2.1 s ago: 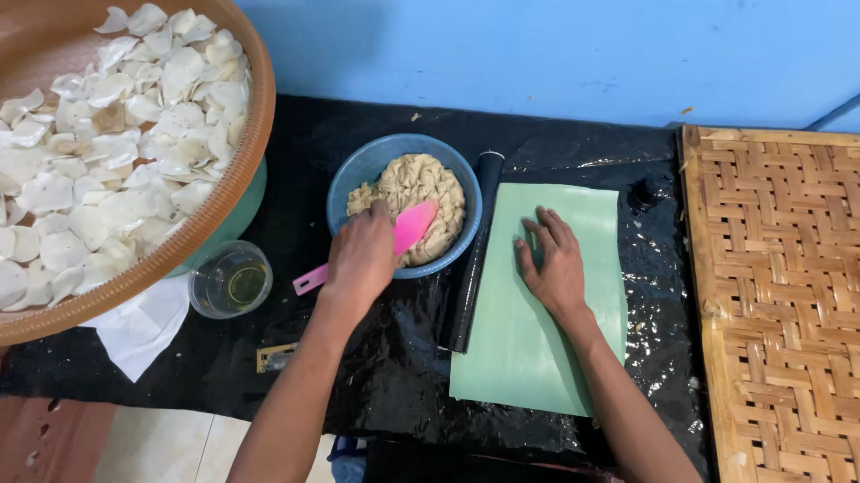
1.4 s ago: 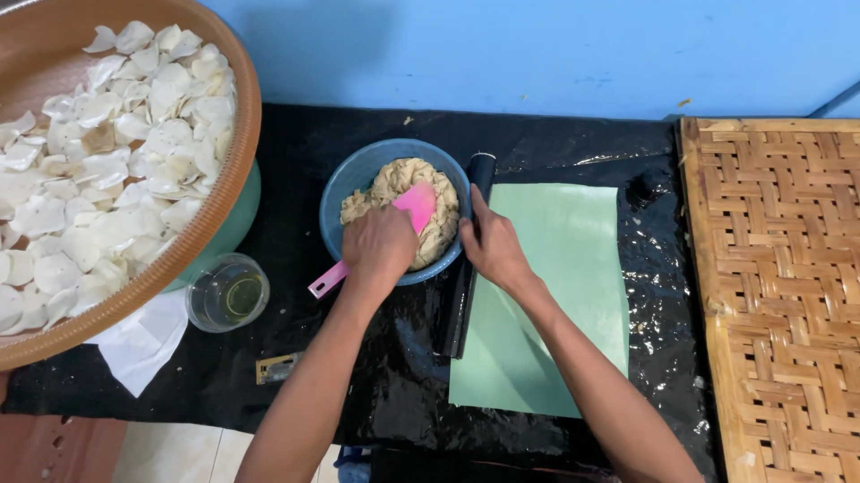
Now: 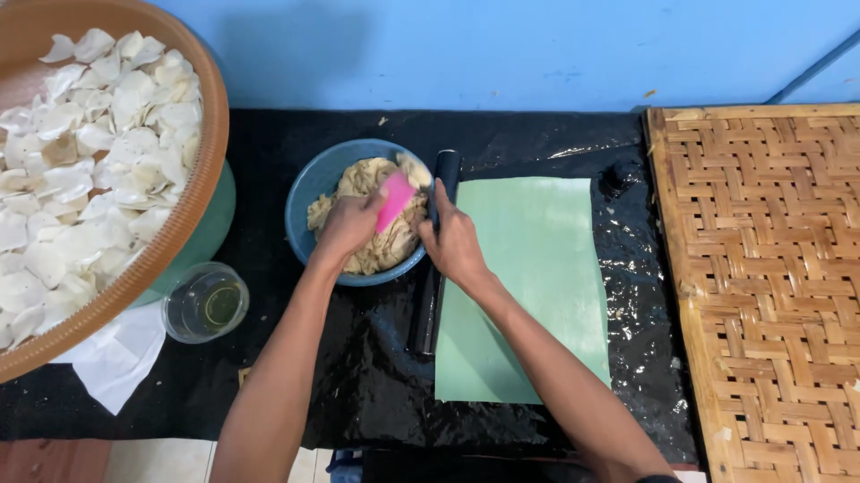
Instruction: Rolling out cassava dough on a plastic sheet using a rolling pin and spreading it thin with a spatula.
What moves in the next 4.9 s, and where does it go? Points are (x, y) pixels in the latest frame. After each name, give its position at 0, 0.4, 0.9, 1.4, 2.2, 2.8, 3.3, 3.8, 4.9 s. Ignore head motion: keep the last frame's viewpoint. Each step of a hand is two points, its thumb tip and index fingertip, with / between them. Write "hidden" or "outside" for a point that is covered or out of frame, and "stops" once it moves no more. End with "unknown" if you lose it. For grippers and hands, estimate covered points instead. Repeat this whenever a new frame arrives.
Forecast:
pink plastic spatula: (365, 224) (367, 251) (338, 240) (404, 281) (361, 244) stops
black rolling pin: (435, 252) (435, 252) (482, 252) (545, 247) (413, 213) (446, 239) (456, 263) (461, 265) (462, 234)
small piece of cassava dough: (417, 170) (401, 185) (344, 170) (488, 263) (483, 259) (461, 270) stops
left hand: (383, 189)/(380, 208) (373, 220)/(376, 246) (337, 215)/(348, 231) (411, 285)/(433, 254) (423, 287)/(401, 269) (430, 283)/(405, 247) (451, 293)/(453, 253) (449, 302)/(440, 255) (451, 240)/(435, 210)
right hand: (426, 220)/(443, 178) (426, 241)/(454, 199) (466, 241)/(477, 228) (529, 237)/(546, 224) (500, 273)/(487, 237) (498, 273)/(511, 233) (499, 254)/(507, 221) (503, 287)/(516, 239) (503, 223)/(504, 191)

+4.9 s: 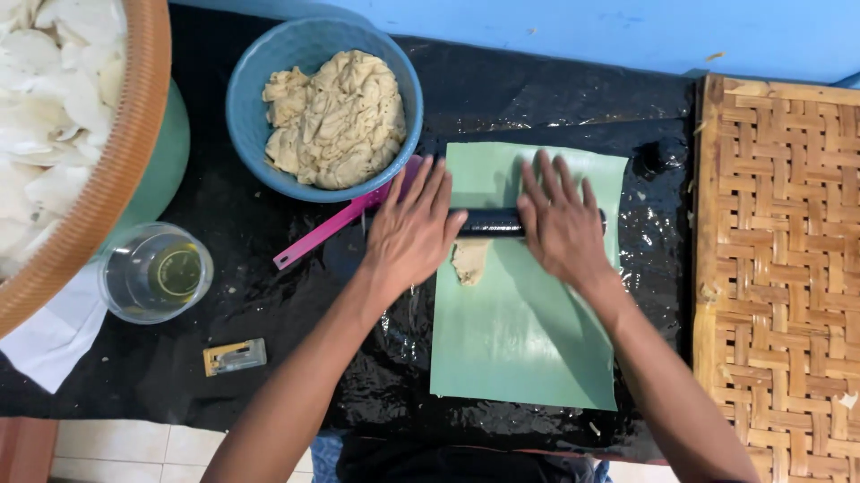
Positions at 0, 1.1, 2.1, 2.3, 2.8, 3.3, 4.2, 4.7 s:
black rolling pin: (485, 223) (491, 253) (490, 254) (502, 234) (497, 248) (497, 285) (500, 271) (499, 306)
small piece of cassava dough: (470, 251) (472, 252) (473, 263) (475, 271) (473, 262) (476, 285) (485, 271) (478, 323)
left hand: (461, 215)/(444, 176) (452, 284)/(444, 227) (438, 262)/(443, 225) (449, 249)/(456, 213) (459, 243)/(443, 192) (428, 298)/(438, 266) (455, 285)/(439, 232) (439, 313)/(446, 276)
right hand: (525, 202)/(529, 160) (521, 246)/(545, 200) (515, 249)/(544, 197) (530, 215)/(565, 170) (540, 238)/(567, 194) (544, 315)/(551, 273) (520, 276)/(547, 228) (523, 330)/(530, 288)

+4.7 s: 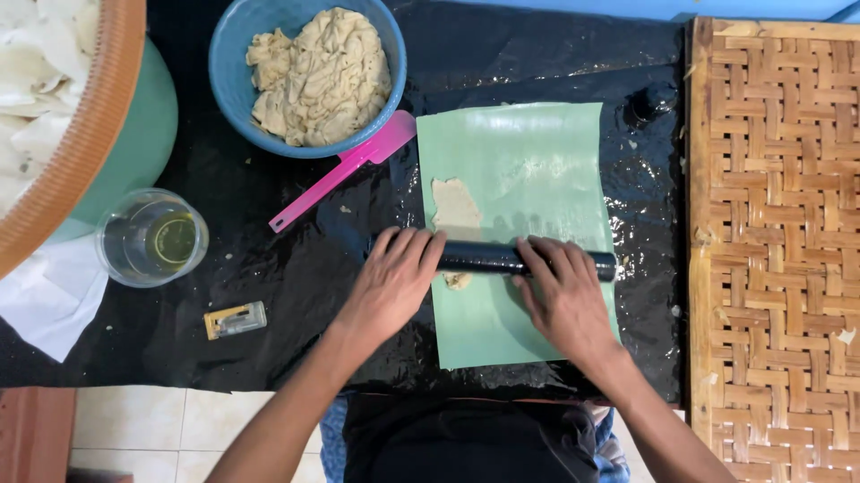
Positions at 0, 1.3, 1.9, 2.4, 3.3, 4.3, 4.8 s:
black rolling pin: (492, 258) (481, 166) (485, 183) (484, 192) (479, 205) (483, 223) (488, 188)
green plastic sheet: (517, 233) (519, 234) (526, 194) (522, 189) (518, 177) (517, 158) (517, 158)
small piece of cassava dough: (457, 232) (442, 200) (442, 200) (453, 173) (455, 173) (457, 164) (458, 164)
left hand: (433, 268)/(437, 230) (431, 191)/(426, 152) (436, 207)/(437, 167) (441, 170)/(419, 128) (407, 224)/(425, 184) (424, 277)/(432, 230) (434, 203)/(431, 170)
right hand: (517, 281)/(522, 238) (527, 81)/(523, 70) (491, 326)/(473, 278) (516, 145)/(543, 99) (485, 313)/(484, 285) (528, 256)/(536, 208) (531, 171)/(540, 150)

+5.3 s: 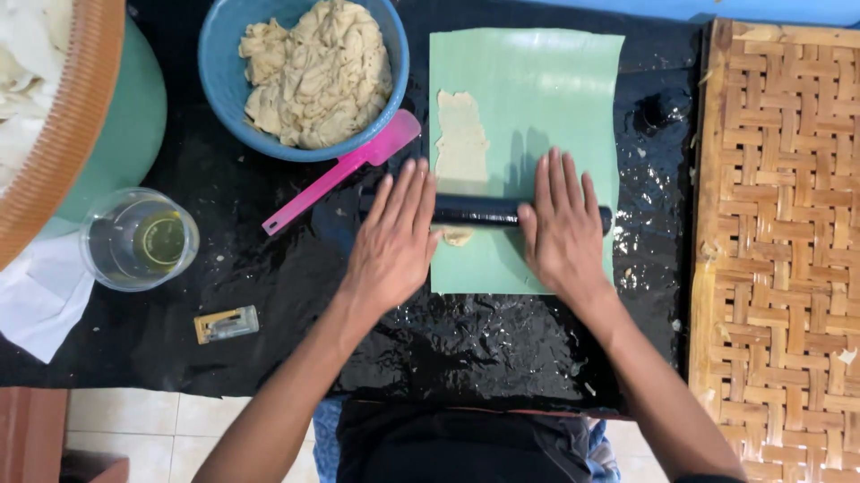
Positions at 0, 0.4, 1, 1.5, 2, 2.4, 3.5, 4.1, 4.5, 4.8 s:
black rolling pin: (485, 212) (482, 249) (495, 140) (475, 144) (473, 200) (479, 206) (483, 207) (487, 208) (487, 240) (488, 232)
left hand: (443, 235)/(427, 175) (424, 278)/(425, 240) (419, 214)/(406, 173) (408, 214)/(393, 175) (422, 227)/(418, 184) (441, 224)/(432, 172) (422, 216)/(430, 181) (444, 229)/(427, 171) (420, 274)/(430, 232) (437, 251)/(438, 211)
right hand: (526, 209)/(550, 161) (528, 285)/(536, 240) (469, 269)/(465, 250) (461, 255)/(461, 239) (506, 205)/(507, 195) (503, 176)/(508, 132) (522, 196)/(529, 169) (513, 206)/(535, 157) (518, 273)/(534, 227) (531, 212)/(540, 194)

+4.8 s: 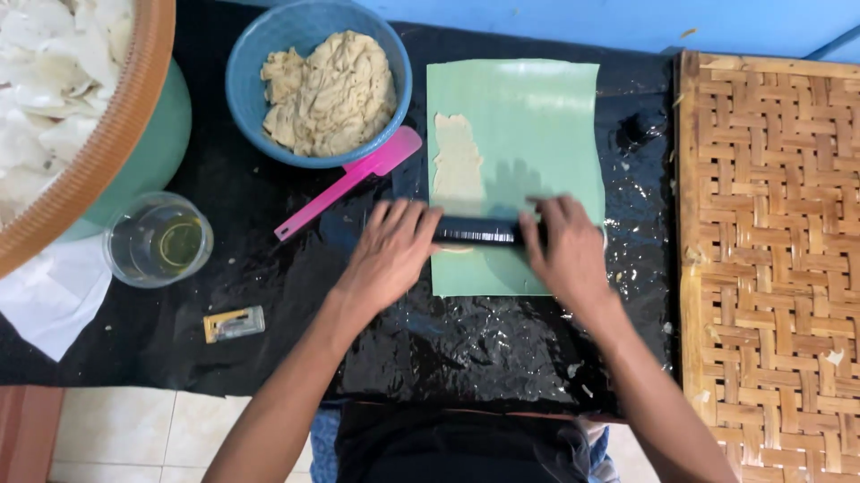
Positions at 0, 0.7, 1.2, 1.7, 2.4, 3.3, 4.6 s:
pink plastic spatula: (349, 182) (349, 182) (349, 182) (349, 182) (349, 182) (349, 182) (299, 129)
black rolling pin: (485, 232) (479, 229) (489, 271) (484, 238) (488, 246) (495, 235) (500, 231)
left hand: (437, 251)/(438, 213) (446, 243)/(424, 190) (424, 319)/(429, 270) (436, 255)/(433, 222) (444, 267)/(426, 213) (421, 240)/(403, 211) (327, 117)/(312, 135)
right hand: (525, 214)/(533, 197) (514, 231)/(533, 185) (522, 309)/(529, 265) (525, 216)/(532, 203) (501, 251)/(520, 204) (513, 221)/(524, 190) (397, 132)/(408, 88)

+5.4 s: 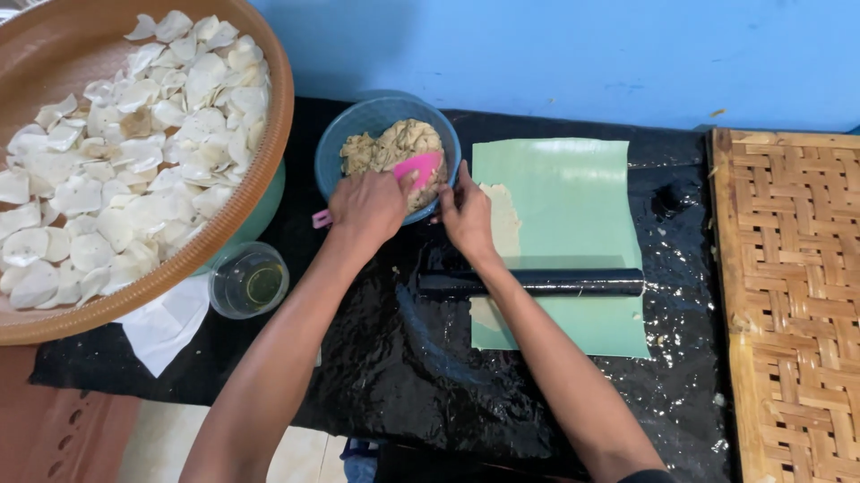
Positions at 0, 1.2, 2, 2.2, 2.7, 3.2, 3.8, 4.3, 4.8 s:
pink plastic spatula: (379, 189) (363, 165) (375, 185) (389, 181) (370, 180) (369, 190) (355, 170) stops
black rolling pin: (531, 283) (531, 283) (531, 283) (531, 283) (531, 283) (531, 283) (519, 282) (545, 239) (494, 228)
small piece of cassava dough: hidden hidden hidden hidden (424, 129) (438, 138) (535, 217) (596, 193) (538, 267)
left hand: (411, 174)/(387, 195) (415, 157)/(391, 156) (413, 154)/(393, 163) (412, 160)/(396, 175) (408, 155)/(387, 169) (412, 168)/(395, 170) (487, 280)/(478, 258) (496, 282)/(478, 251) (461, 287)/(442, 262)
right hand: (443, 185)/(460, 160) (432, 196)/(453, 151) (434, 193)/(465, 153) (434, 192)/(465, 153) (439, 187)/(468, 149) (437, 151)/(445, 115) (539, 222)/(532, 208) (609, 198)/(611, 181) (547, 295)/(521, 280)

